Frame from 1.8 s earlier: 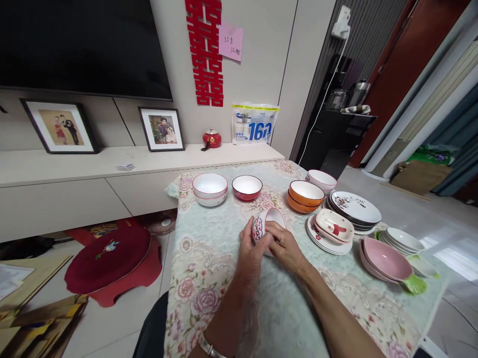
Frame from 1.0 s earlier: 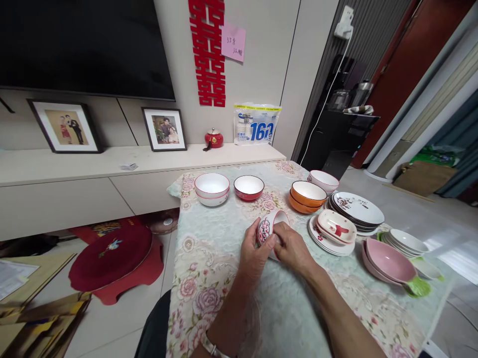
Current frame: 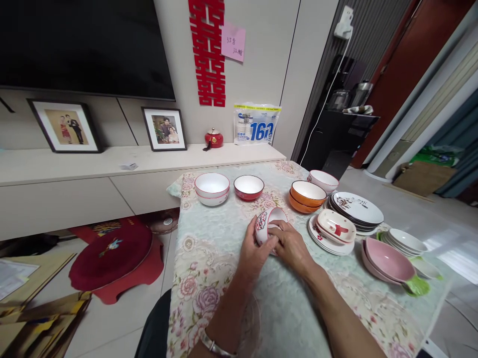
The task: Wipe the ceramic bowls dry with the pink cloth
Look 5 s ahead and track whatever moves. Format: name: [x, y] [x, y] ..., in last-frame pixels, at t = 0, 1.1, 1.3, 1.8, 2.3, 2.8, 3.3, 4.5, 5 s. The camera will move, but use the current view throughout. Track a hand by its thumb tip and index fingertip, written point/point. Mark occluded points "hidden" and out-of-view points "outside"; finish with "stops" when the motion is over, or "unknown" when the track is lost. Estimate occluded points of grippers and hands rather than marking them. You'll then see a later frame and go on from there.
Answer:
white ceramic bowl with red pattern: [270, 224] [267, 225] [272, 228] [278, 232] [277, 232] [270, 235] [270, 235] [263, 231] [269, 231]
pink cloth: [273, 231] [284, 230] [286, 230] [290, 235] [291, 228] [289, 225] [290, 226] [293, 221] [276, 252]
left hand: [273, 233]/[257, 216] [263, 229]/[251, 213] [270, 232]/[256, 214] [278, 241]/[264, 218] [279, 242]/[262, 216] [271, 236]/[259, 216] [272, 234]/[259, 217] [252, 221]/[248, 218] [272, 231]/[261, 220]

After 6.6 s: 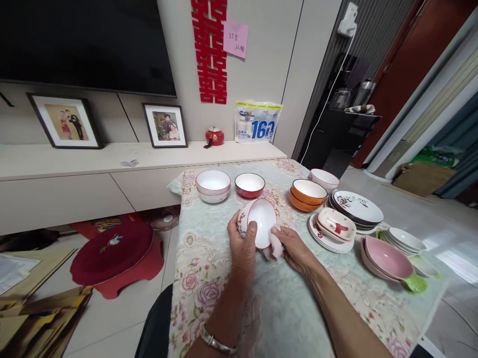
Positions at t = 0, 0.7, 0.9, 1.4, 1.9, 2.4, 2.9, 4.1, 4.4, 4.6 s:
white ceramic bowl with red pattern: [258, 223] [271, 233] [265, 222] [273, 233] [260, 224] [274, 226] stops
pink cloth: [274, 245] [289, 232] [280, 240] [289, 232] [290, 221] [279, 230] [275, 247] [281, 238] [272, 246] [276, 248]
left hand: [253, 219]/[240, 212] [269, 227]/[258, 216] [262, 223]/[250, 212] [268, 225]/[259, 215] [249, 218]/[244, 214] [276, 229]/[261, 214] [267, 225]/[260, 215] [270, 228]/[260, 215] [264, 225]/[257, 214] [270, 227]/[259, 214]
right hand: [271, 227]/[267, 237] [285, 221]/[284, 216] [275, 224]/[273, 230] [285, 221]/[286, 218] [294, 221]/[293, 204] [277, 231]/[275, 219] [270, 246]/[259, 243] [276, 233]/[270, 225] [272, 248]/[259, 247] [280, 244]/[266, 246]

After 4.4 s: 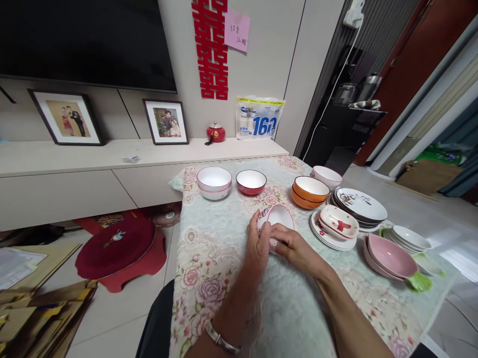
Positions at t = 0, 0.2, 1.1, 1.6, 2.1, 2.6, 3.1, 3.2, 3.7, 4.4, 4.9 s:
white ceramic bowl with red pattern: [276, 221] [276, 221] [264, 220] [273, 223] [281, 229] [277, 230] [283, 231] [280, 233] [292, 238] [288, 239] [292, 235]
pink cloth: [273, 243] [277, 244] [297, 224] [291, 239] [303, 243] [305, 230] [306, 224] [295, 233] [310, 220] [308, 225] [316, 219]
left hand: [266, 221]/[258, 211] [272, 224]/[260, 211] [249, 215]/[250, 214] [259, 221]/[250, 213] [270, 245]/[271, 225] [284, 249]/[275, 242] [293, 247]/[277, 238] [289, 244]/[278, 238] [300, 258]/[279, 244] [296, 258]/[280, 246] [293, 251]/[278, 232]
right hand: [273, 245]/[260, 244] [281, 241]/[267, 243] [295, 220]/[295, 219] [283, 227]/[287, 235] [297, 223]/[303, 237] [317, 208]/[301, 212] [297, 220]/[297, 208] [283, 231]/[282, 218] [304, 209]/[302, 211] [299, 220]/[296, 213] [310, 210]/[301, 211]

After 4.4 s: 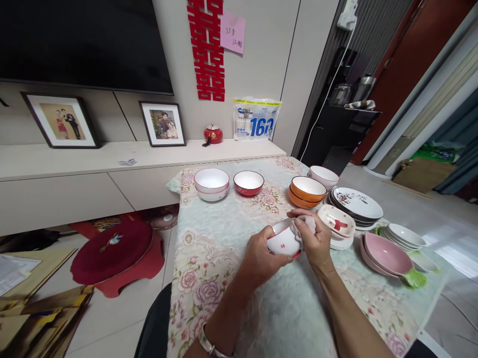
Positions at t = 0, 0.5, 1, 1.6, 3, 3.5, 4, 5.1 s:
pink cloth: [305, 225] [312, 219] [309, 225] [305, 229] [291, 232] [309, 222] hidden [307, 223]
left hand: [293, 258]/[277, 247] [289, 251]/[275, 233] [293, 254]/[279, 245] [291, 251]/[278, 246] [287, 244]/[274, 241] [283, 240]/[269, 235] [283, 237]/[275, 239] [294, 251]/[279, 247]
right hand: [295, 220]/[293, 213] [307, 210]/[298, 212] [300, 216]/[297, 215] [305, 213]/[293, 210] [287, 229]/[285, 218] [307, 211]/[299, 208] unknown

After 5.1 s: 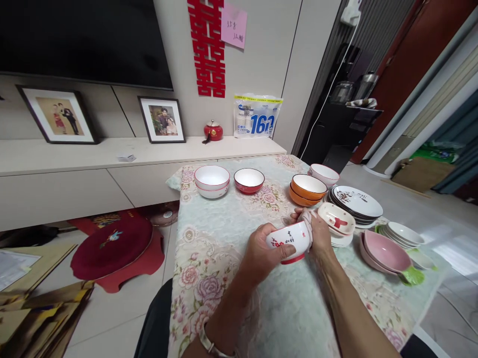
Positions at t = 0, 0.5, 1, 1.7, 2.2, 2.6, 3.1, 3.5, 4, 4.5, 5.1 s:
white ceramic bowl with red pattern: [289, 242] [281, 239] [289, 234] [289, 244] [284, 241] [281, 235] [287, 237] [289, 237] [288, 245] [279, 239] [280, 236]
pink cloth: [308, 221] [301, 224] [314, 220] [312, 224] [305, 225] [303, 222] [309, 222] [316, 225] [313, 226] [292, 234] [296, 226]
left hand: [295, 247]/[279, 244] [291, 245]/[277, 242] [280, 233]/[272, 229] [295, 249]/[277, 244] [291, 249]/[275, 243] [287, 240]/[273, 237] [289, 243]/[273, 239] [282, 237]/[275, 230] [290, 246]/[277, 244] [290, 242]/[278, 244] [288, 238]/[275, 239]
right hand: [302, 207]/[297, 211] [293, 219]/[290, 212] [310, 209]/[298, 210] [304, 213]/[300, 210] [299, 214]/[294, 211] [301, 214]/[295, 210] [304, 209]/[297, 210] [308, 210]/[298, 211] [302, 212]/[298, 212] [295, 226]/[286, 214] [297, 223]/[292, 209]

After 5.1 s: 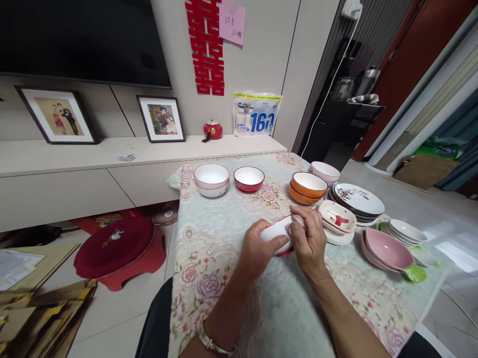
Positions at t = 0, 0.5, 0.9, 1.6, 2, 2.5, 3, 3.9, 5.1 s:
white ceramic bowl with red pattern: [279, 235] [282, 234] [272, 232] [275, 232] [273, 232] [282, 233] [285, 234] [274, 235] [270, 222]
pink cloth: [296, 224] [302, 216] [282, 226] [288, 235] [288, 234] [301, 223] [297, 227] [286, 236] [295, 223]
left hand: [288, 236]/[274, 237] [286, 236]/[274, 236] [282, 232]/[271, 233] [283, 232]/[272, 234] [282, 231]/[272, 232] [283, 234]/[273, 233] [272, 227]/[270, 222] [283, 233]/[273, 234] [270, 219]/[267, 217]
right hand: [296, 221]/[291, 207] [300, 210]/[300, 198] [284, 225]/[277, 217] [290, 219]/[282, 212] [291, 218]/[284, 210] [301, 210]/[292, 207] [304, 208]/[295, 211] [290, 226]/[280, 219] [290, 222]/[290, 204]

